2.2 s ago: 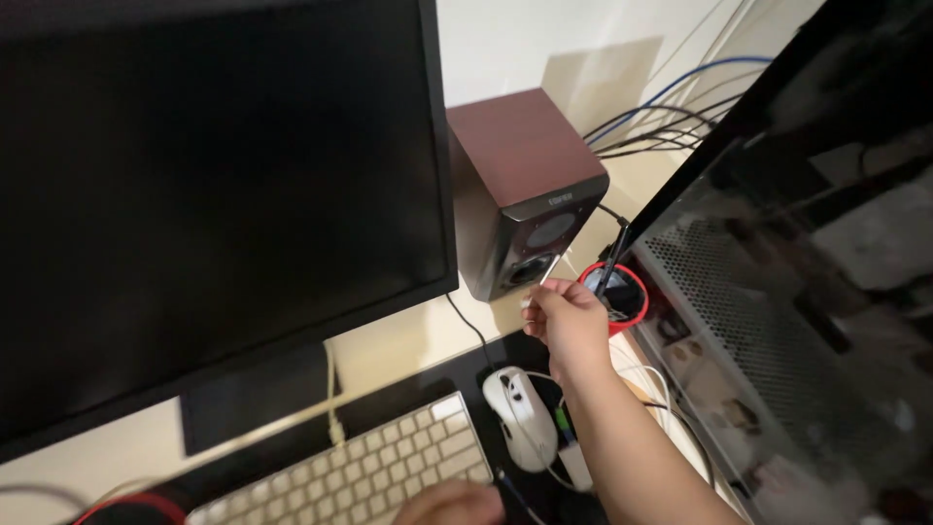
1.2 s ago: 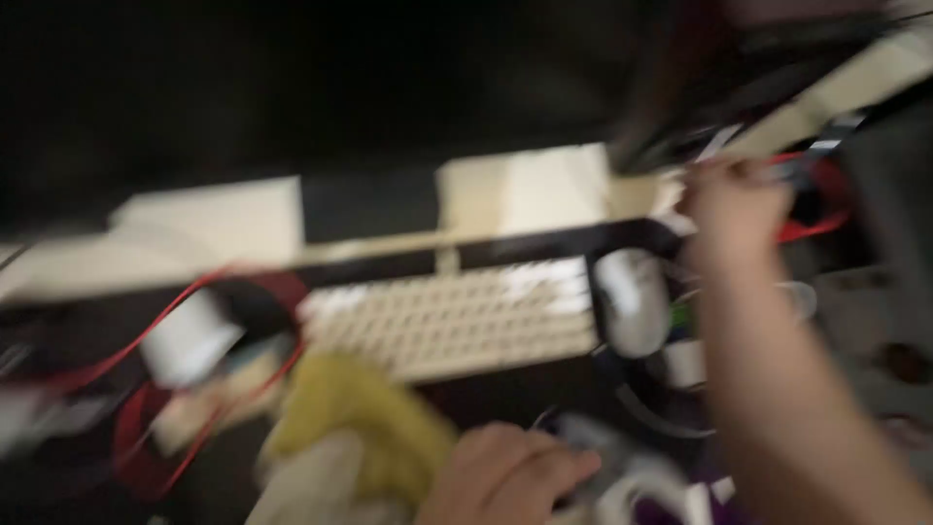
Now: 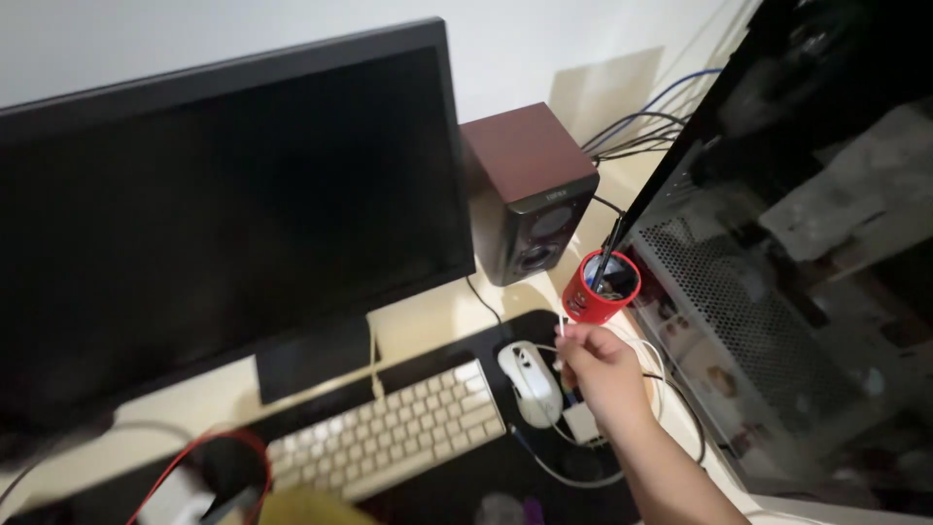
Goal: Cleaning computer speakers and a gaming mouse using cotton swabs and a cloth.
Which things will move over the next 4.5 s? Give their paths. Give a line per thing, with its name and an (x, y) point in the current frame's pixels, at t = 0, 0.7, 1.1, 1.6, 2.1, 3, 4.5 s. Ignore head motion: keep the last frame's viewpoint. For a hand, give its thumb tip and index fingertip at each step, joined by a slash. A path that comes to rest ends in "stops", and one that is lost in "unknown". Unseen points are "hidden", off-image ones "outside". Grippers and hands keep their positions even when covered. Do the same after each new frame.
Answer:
white cotton swab: (561, 335) (548, 270) (549, 270) (554, 267) (542, 262) (547, 259) (548, 256)
left hand: (297, 501)/(297, 472) (515, 269)/(516, 259) (523, 276)/(515, 266) (519, 279)/(518, 277) (512, 279)/(514, 269) (515, 281)/(518, 269) (518, 278)/(520, 260)
right hand: (563, 340)/(559, 335) (547, 282)/(547, 274) (547, 279)/(549, 273) (550, 275)/(552, 271) (539, 278)/(541, 272) (546, 273)/(550, 267) (551, 262)/(552, 260)

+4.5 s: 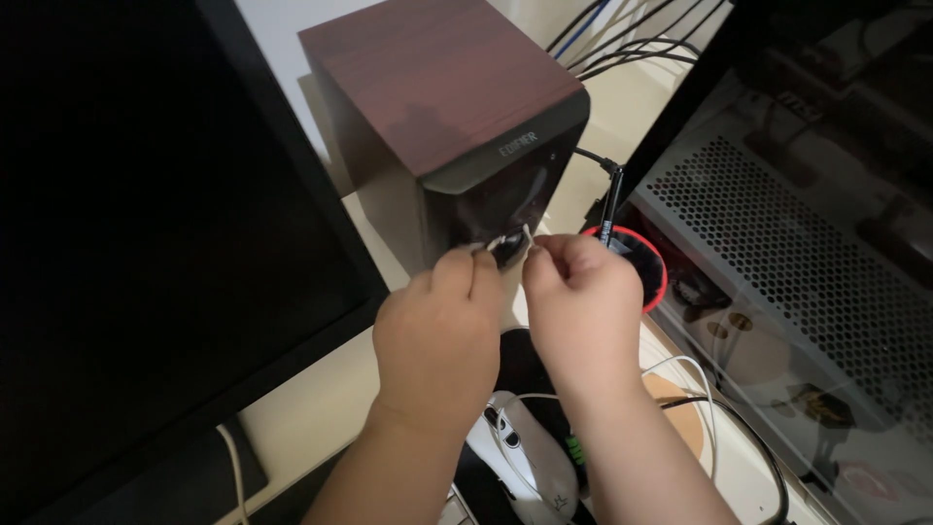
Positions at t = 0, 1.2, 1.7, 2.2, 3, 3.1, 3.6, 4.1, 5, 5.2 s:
white cotton swab: (529, 242) (533, 254) (520, 270) (491, 296) (524, 255) (510, 271) (490, 275) (507, 260) (493, 251) (488, 265)
white cotton swab: (491, 245) (462, 289) (448, 296) (456, 301) (462, 293) (465, 294) (463, 288) (463, 281) stops
left hand: (483, 294)/(483, 259) (463, 325)/(459, 326) (451, 329)/(447, 322) (451, 333)/(447, 323) (463, 328)/(462, 332) (463, 328)/(463, 330) (459, 325)/(461, 321) (470, 303)/(465, 303) (462, 309)/(459, 319) (459, 310)/(457, 317)
right hand: (538, 252)/(536, 248) (533, 292)/(533, 275) (522, 297)/(520, 282) (508, 312)/(507, 302) (528, 293)/(526, 269) (521, 297)/(518, 276) (496, 293)/(491, 281) (506, 274)/(506, 266) (502, 263)/(498, 260) (499, 276)/(496, 275)

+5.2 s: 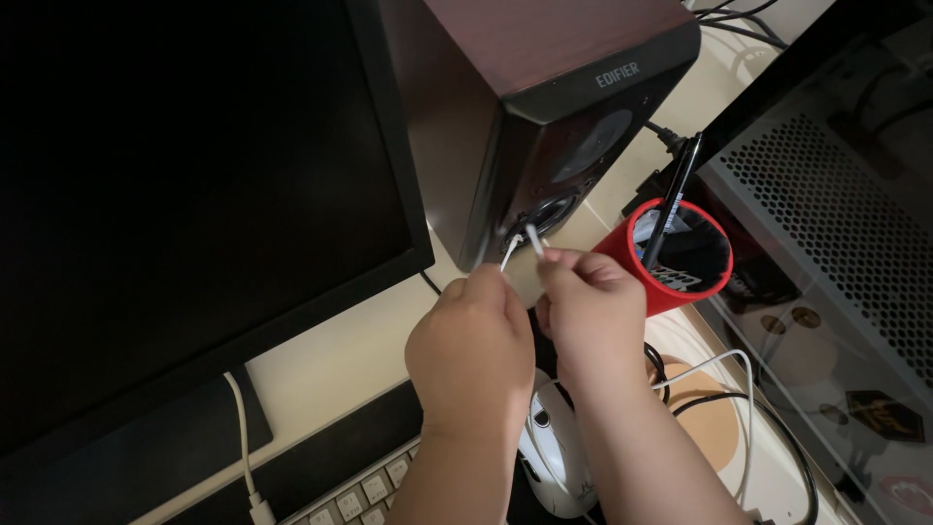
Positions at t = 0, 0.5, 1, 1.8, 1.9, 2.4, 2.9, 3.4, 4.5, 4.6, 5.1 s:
white cotton swab: (536, 245) (535, 246) (558, 226) (535, 245) (531, 250) (544, 235) (573, 238) (601, 218) (593, 217) (594, 225) (588, 225)
white cotton swab: (507, 255) (510, 257) (508, 259) (506, 260) (506, 261) (510, 254) (535, 250) (548, 241) (539, 250) (538, 255) (528, 258)
left hand: (505, 288)/(501, 296) (505, 292)/(503, 299) (501, 292)/(501, 300) (500, 289)/(498, 298) (501, 287)/(499, 294) (512, 268)/(515, 274) (534, 271)/(537, 279) (547, 269)/(549, 269) (530, 276)/(532, 271) (528, 277)/(528, 272) (521, 283)/(520, 276)
right hand: (547, 257)/(544, 256) (549, 258)/(542, 255) (568, 243)/(561, 234) (539, 258)/(542, 251) (532, 260)/(535, 254) (560, 247)/(559, 238) (578, 254)/(565, 238) (611, 242)/(616, 218) (592, 231)/(591, 223) (595, 228)/(594, 223) (584, 235)/(581, 231)

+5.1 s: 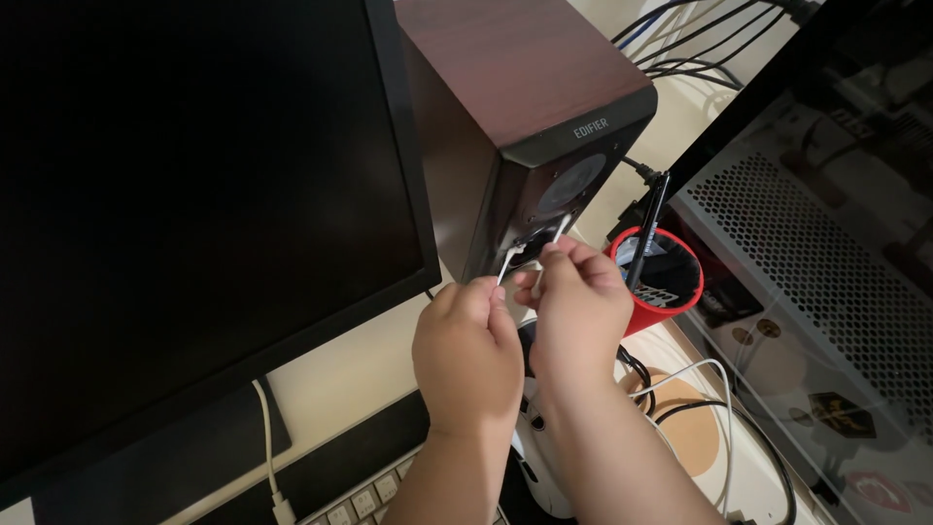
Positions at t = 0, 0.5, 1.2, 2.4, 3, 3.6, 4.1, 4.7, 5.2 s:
white cotton swab: (557, 239) (567, 228) hidden (578, 247) (557, 246) (544, 253) (568, 233) (522, 264) (528, 255)
white cotton swab: (503, 270) (501, 268) hidden (521, 278) (512, 275) (507, 270) (504, 272) (496, 272) (496, 273)
red pen holder cup: (655, 277) (655, 277) (667, 315) (685, 320) stops
left hand: (497, 292)/(497, 285) (496, 293)/(497, 288) (514, 308)/(516, 299) (516, 300)/(512, 288) (509, 298)/(506, 281) (505, 300)/(506, 281) (501, 309)/(503, 286) (496, 310)/(494, 296) (489, 308)/(492, 288)
right hand: (553, 248)/(551, 245) (565, 244)/(564, 234) (672, 364)/(684, 360) (576, 256)/(575, 249) (570, 259)/(565, 249) (558, 266)/(554, 256) (580, 248)/(573, 237) (532, 279)/(529, 268) (555, 269)/(540, 253)

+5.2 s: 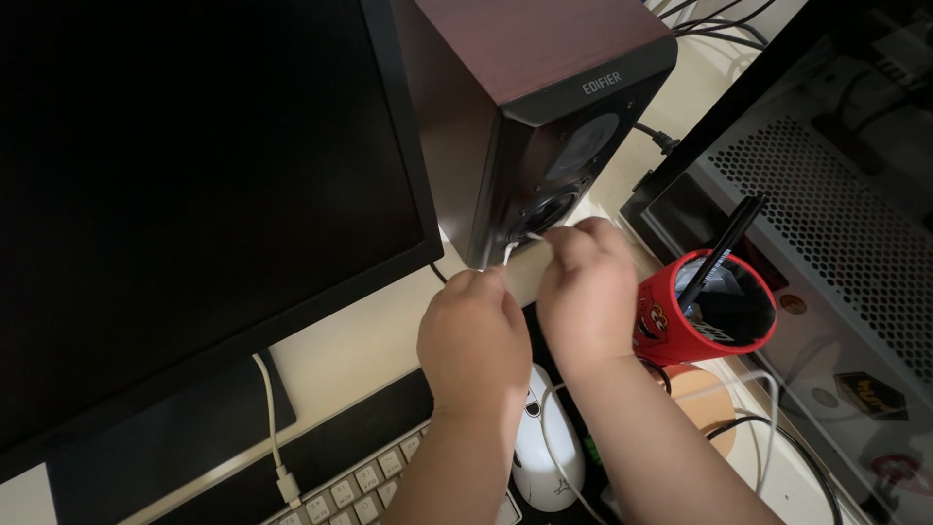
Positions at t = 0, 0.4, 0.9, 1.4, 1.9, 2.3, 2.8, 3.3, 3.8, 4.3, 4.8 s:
white cotton swab: (539, 238) (541, 229) (548, 227) (536, 234) (531, 231) (542, 220) (528, 246) (572, 221) (547, 236) (553, 229) (562, 214)
white cotton swab: (506, 257) (505, 255) (507, 252) (507, 251) (507, 250) (510, 240) (496, 255) (514, 253) (505, 258) (523, 254) (527, 246)
left hand: (499, 293)/(501, 273) (499, 295)/(500, 273) (501, 290)/(502, 271) (500, 287)/(502, 271) (501, 289)/(502, 265) (493, 272)/(496, 250) (482, 284)/(488, 273) (508, 277)/(512, 270) (503, 270)/(508, 265) (518, 266)/(524, 261) (524, 260)/(528, 258)
right hand: (568, 253)/(552, 236) (569, 243)/(549, 227) (569, 242)/(552, 228) (555, 240)/(547, 234) (544, 236)/(541, 230) (548, 228)/(549, 222) (542, 250)/(541, 244) (572, 232)/(575, 226) (553, 249)/(551, 242) (560, 236)/(563, 231) (563, 232)/(568, 223)

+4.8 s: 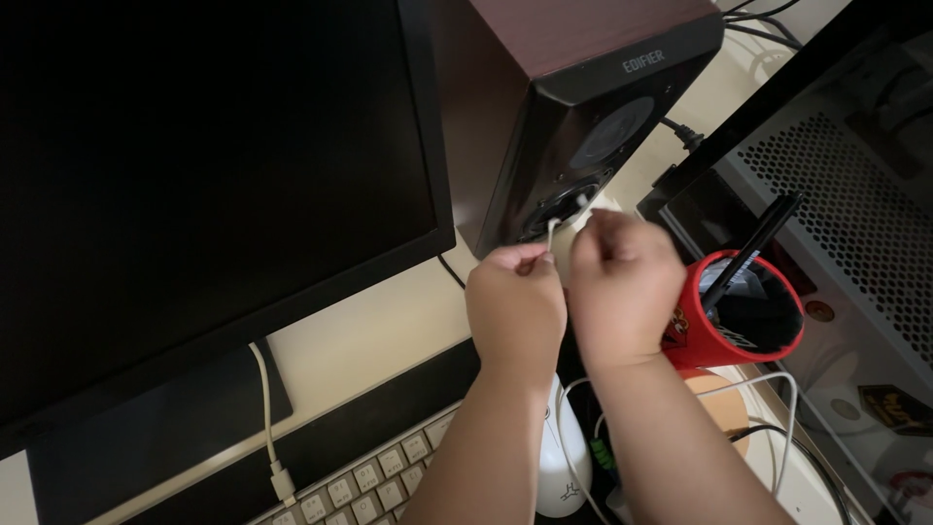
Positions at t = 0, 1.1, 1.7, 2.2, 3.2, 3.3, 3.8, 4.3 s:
white cotton swab: (588, 209) (578, 229) (591, 214) (584, 215) (576, 215) (572, 221) (573, 224) (564, 224)
white cotton swab: (550, 241) (531, 252) (529, 255) (528, 254) (536, 243) stops
left hand: (546, 254)/(549, 253) (529, 265)/(530, 261) (527, 268)/(530, 264) (526, 266)/(528, 263) (531, 260)/(536, 255) stops
right hand: (588, 228)/(593, 219) (576, 237)/(574, 233) (584, 216)/(584, 214) (587, 212)/(588, 213) (575, 212)/(577, 212) (566, 218)/(572, 213) (562, 222)/(566, 220) (564, 217)/(563, 217)

